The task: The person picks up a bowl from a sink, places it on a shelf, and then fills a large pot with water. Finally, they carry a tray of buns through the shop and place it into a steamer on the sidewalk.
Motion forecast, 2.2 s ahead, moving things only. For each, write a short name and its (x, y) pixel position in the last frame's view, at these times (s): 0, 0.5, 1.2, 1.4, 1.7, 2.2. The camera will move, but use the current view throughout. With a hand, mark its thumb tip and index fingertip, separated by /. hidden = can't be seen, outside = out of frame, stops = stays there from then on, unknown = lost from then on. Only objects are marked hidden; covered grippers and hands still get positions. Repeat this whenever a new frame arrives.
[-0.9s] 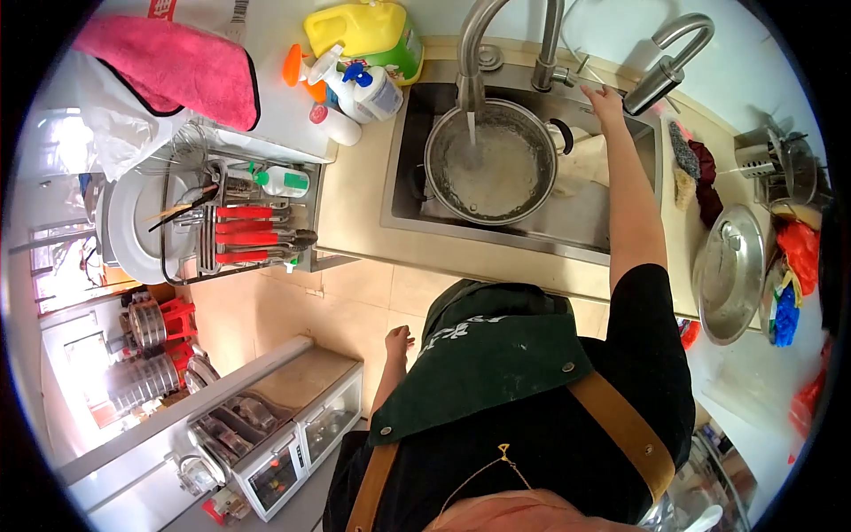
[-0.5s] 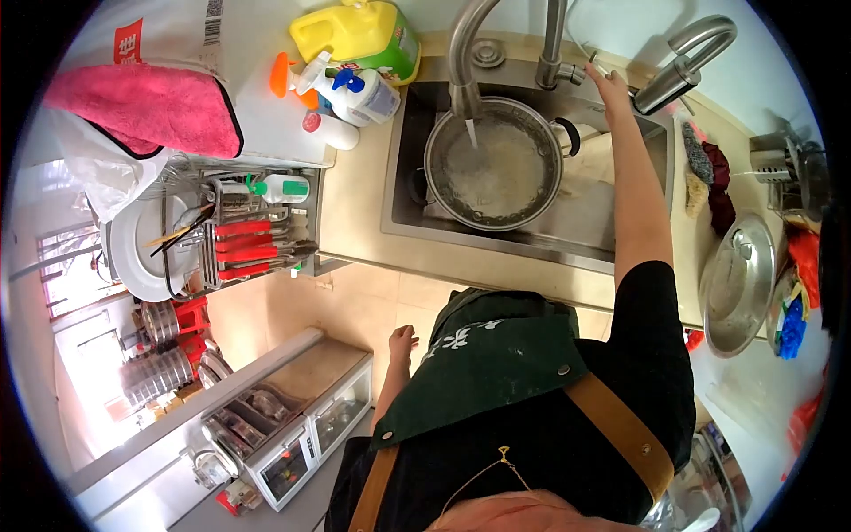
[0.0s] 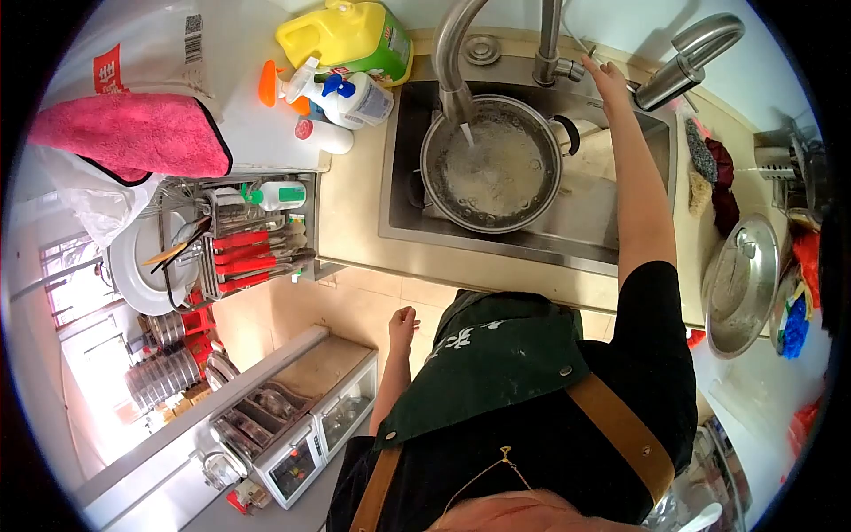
left hand: (413, 310)/(413, 309) (418, 314)/(418, 314) (400, 289)/(399, 286) (401, 217)/(397, 212) (408, 181)/(408, 187) (405, 172)/(414, 187)
right hand: (585, 58)/(606, 63) (580, 56)/(604, 58) (564, 39)/(587, 36) (575, 46)/(595, 45) (579, 128)/(585, 131) (570, 112)/(567, 127)

